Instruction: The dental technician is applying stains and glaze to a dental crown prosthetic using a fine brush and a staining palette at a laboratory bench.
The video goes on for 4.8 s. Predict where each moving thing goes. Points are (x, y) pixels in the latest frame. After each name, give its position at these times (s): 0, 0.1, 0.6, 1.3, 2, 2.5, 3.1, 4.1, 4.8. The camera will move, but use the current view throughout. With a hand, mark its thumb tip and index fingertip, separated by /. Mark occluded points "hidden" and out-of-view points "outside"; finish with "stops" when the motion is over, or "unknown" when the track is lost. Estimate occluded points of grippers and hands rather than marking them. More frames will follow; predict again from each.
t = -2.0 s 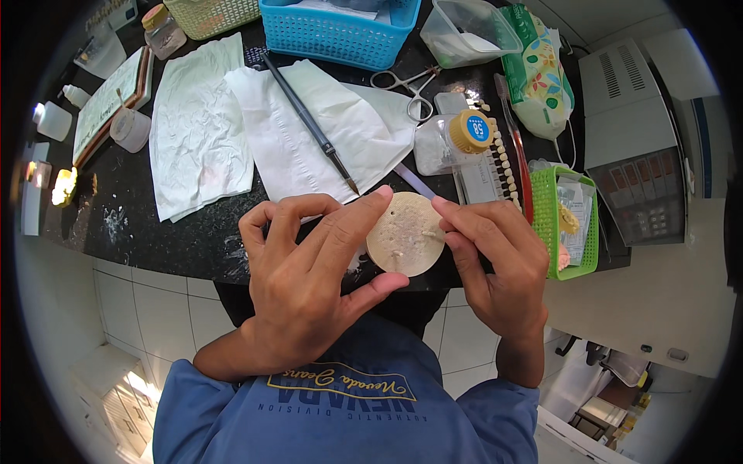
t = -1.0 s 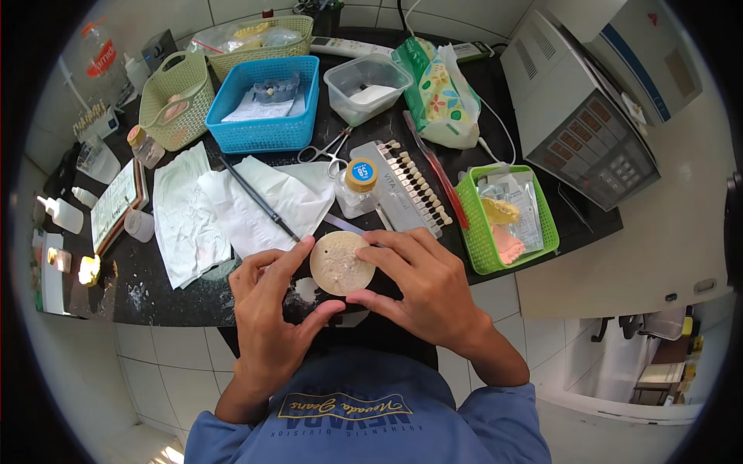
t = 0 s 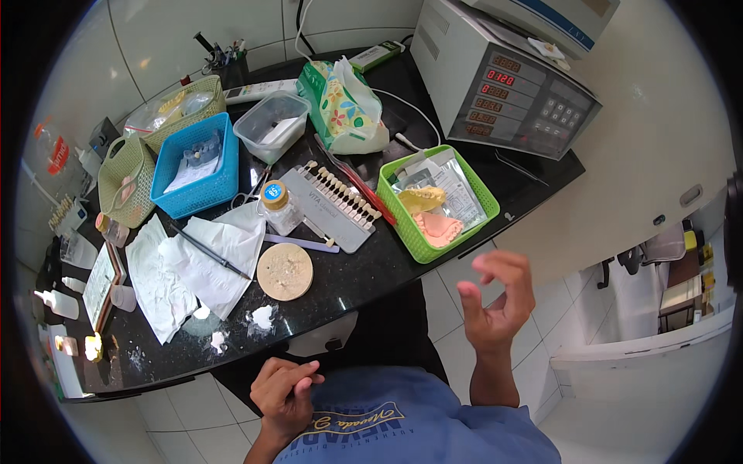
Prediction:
bright green basket with dental casts: (438, 203) (438, 203) (449, 188) (485, 187) (466, 201) stops
printed paper order slip: (453, 188) (453, 188) (453, 188) (453, 188) (453, 188) (453, 188) (453, 188) (453, 188) (488, 177)
left hand: (312, 369)/(313, 362) (325, 365)/(326, 359) (356, 377)/(355, 365) (348, 373)/(348, 363) (331, 371)/(328, 351) (265, 366)/(251, 355) (255, 369)/(240, 356) (467, 340)/(470, 315) (439, 294)/(443, 284)
right hand: (447, 294)/(468, 266) (461, 268)/(479, 232) (472, 233)/(494, 213) (509, 232)/(528, 208) (526, 234)/(540, 218) (566, 191)/(555, 191) (472, 201)/(477, 189) (475, 328)/(472, 309) (490, 192)/(490, 170)

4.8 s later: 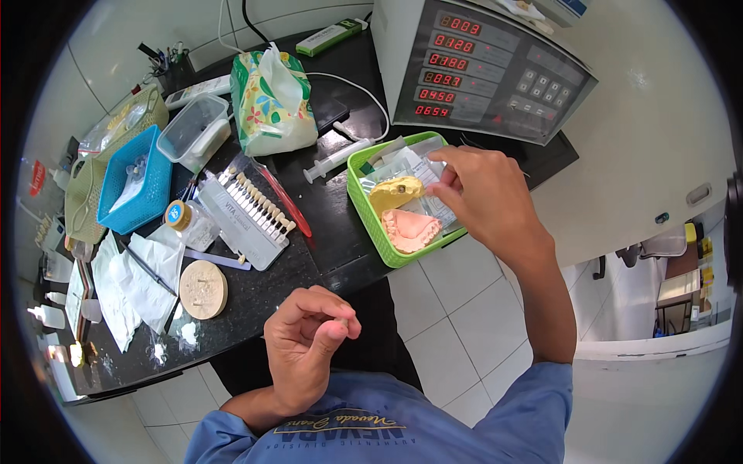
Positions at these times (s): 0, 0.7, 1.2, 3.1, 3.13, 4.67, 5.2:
printed paper order slip: (431, 168) (455, 149) (462, 150) hidden hidden (421, 184) (421, 184)
left hand: (344, 328)/(353, 314) (360, 326)/(362, 311) (357, 324)/(350, 312) (187, 417)/(173, 409) (184, 416)/(170, 408) (123, 375)/(111, 375) (127, 374)/(112, 371)
right hand: (439, 186)/(440, 158) (490, 148)/(489, 141) (498, 148)/(496, 141) (169, 149)/(172, 145) (179, 152)/(183, 149) (171, 44)/(167, 46) (171, 36)/(172, 37)

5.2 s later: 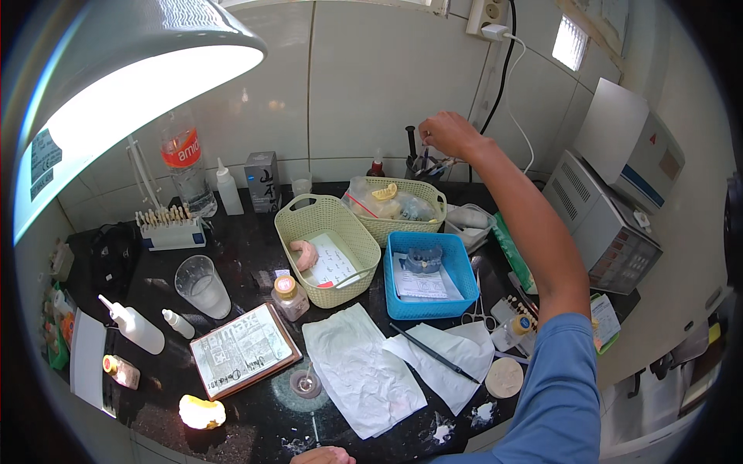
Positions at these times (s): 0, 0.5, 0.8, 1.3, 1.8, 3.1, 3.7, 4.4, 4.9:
dental crown: hidden hidden (344, 460) hidden hidden hidden hidden hidden outside
curved metal locking forceps: (425, 153) (459, 149) (407, 426) outside (250, 448) (196, 427) (191, 422) outside outside
small translucent cup with stick: (305, 380) (305, 380) (305, 380) (305, 380) (295, 375) (256, 246) stops
brown palette lid with newspaper label: (244, 350) (244, 350) (244, 350) (244, 350) (244, 350) (236, 353) (281, 412) (229, 355) (235, 357)
yellow dental cast: (202, 412) (202, 412) (202, 412) (202, 412) (202, 412) (184, 400) stops
left hand: (349, 458)/(345, 456) (335, 463)/(331, 456) (324, 455)/outside outside (236, 440)/(236, 438) (178, 408)/(183, 411) (167, 403)/(176, 406) (178, 448)/(181, 439) outside/(253, 463)
right hand: (432, 140)/(431, 141) (496, 127)/(502, 132) (472, 422)/(483, 424) (393, 451)/(403, 438) (305, 373)/(293, 313) (266, 374)/(232, 335) (331, 433)/(280, 396) (264, 385)/(236, 331) outside

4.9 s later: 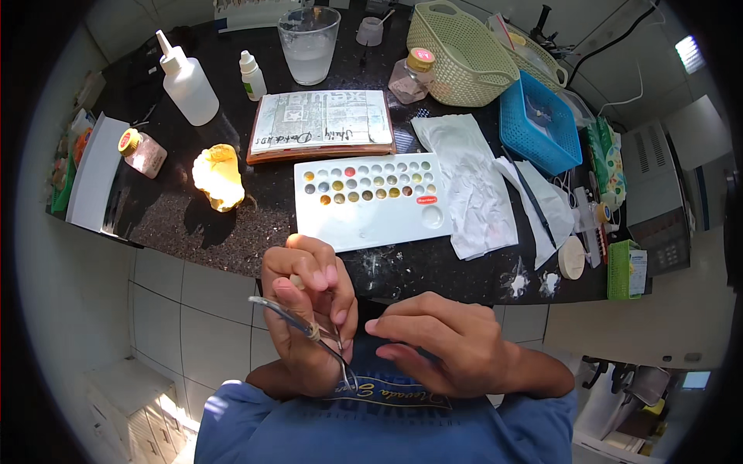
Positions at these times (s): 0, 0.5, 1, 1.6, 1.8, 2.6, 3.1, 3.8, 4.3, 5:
dental crown: (297, 281) (378, 268) (444, 276) (452, 263) (450, 265) (457, 270) (445, 257) (469, 277) stops
curved metal locking forceps: (311, 331) (378, 303) (483, 301) (473, 307) (471, 308) (464, 313) (485, 315) (526, 311) (494, 313) (484, 318)
left hand: (270, 276)/(314, 268) (355, 270)/(398, 259) (439, 286)/(442, 254) (443, 275)/(447, 246) (442, 276)/(447, 249) (452, 279)/(453, 245) (444, 253)/(444, 244) (463, 273)/(464, 262) (456, 272)/(467, 254) (459, 280)/(471, 258)
right hand: (383, 349)/(379, 328) (391, 348)/(393, 318) (450, 355)/(480, 288) (460, 359)/(477, 300) (461, 361)/(475, 301) (465, 368)/(462, 308) (542, 347)/(473, 320) (513, 370)/(528, 299) (487, 358)/(500, 303) (478, 370)/(485, 308)

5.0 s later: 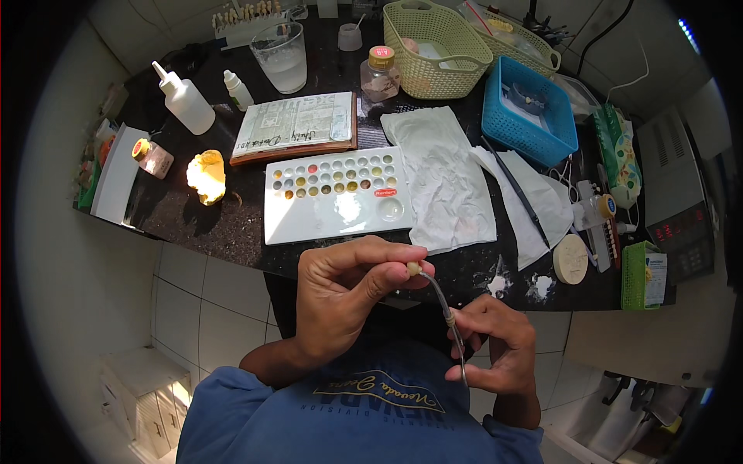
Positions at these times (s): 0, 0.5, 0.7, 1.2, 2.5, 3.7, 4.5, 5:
dental crown: (413, 268) (408, 267) (409, 266) hidden (405, 264) (324, 248) (290, 255) (206, 254)
curved metal locking forceps: (450, 320) (445, 319) (444, 318) (443, 322) (428, 320) (351, 280) (335, 294) (242, 281)
dark fine-tipped brush: (518, 191) (518, 191) (518, 191) (518, 191) (518, 191) (526, 175) (404, 297) (304, 283)
right hand: (442, 377)/(449, 309) (439, 381)/(444, 313) (440, 381)/(443, 312) (440, 380)/(440, 310) (428, 376)/(425, 317) (544, 235)/(547, 210) (463, 348)/(467, 334) (499, 124)/(494, 118)

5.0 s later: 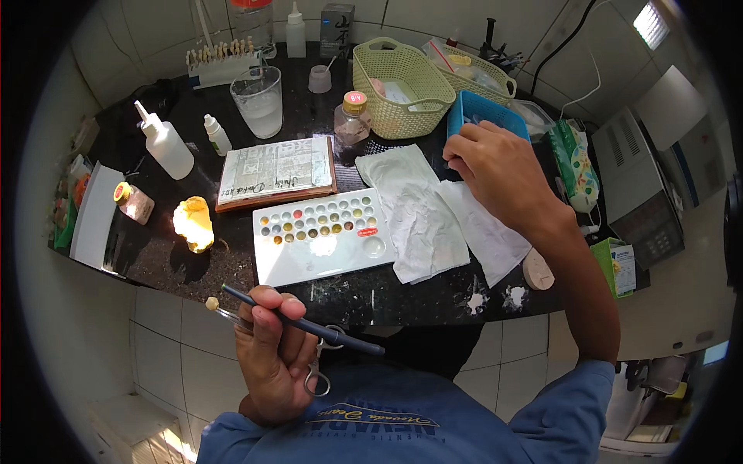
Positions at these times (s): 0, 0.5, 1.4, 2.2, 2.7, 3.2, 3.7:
dental crown: (211, 303) (189, 303) (196, 293) (205, 305) (270, 322) (355, 351) (342, 321)
curved metal locking forceps: (250, 326) (220, 323) (229, 321) (250, 329) (299, 357) (335, 364) (364, 367)
dark fine-tipped brush: (304, 322) (271, 319) (273, 299) (305, 301) (508, 270) (464, 236) (460, 238)
left hand: (244, 311)/(269, 297) (225, 313)/(242, 299) (231, 288)/(252, 272) (248, 294)/(274, 282) (339, 346)/(332, 314) (350, 354)/(363, 355) (355, 345)/(368, 344)
right hand: (465, 158)/(459, 153) (377, 108)/(378, 97) (381, 208)/(376, 201) (383, 333)/(386, 309) (452, 265)/(451, 257) (411, 241)/(411, 238) (408, 244)/(410, 239)

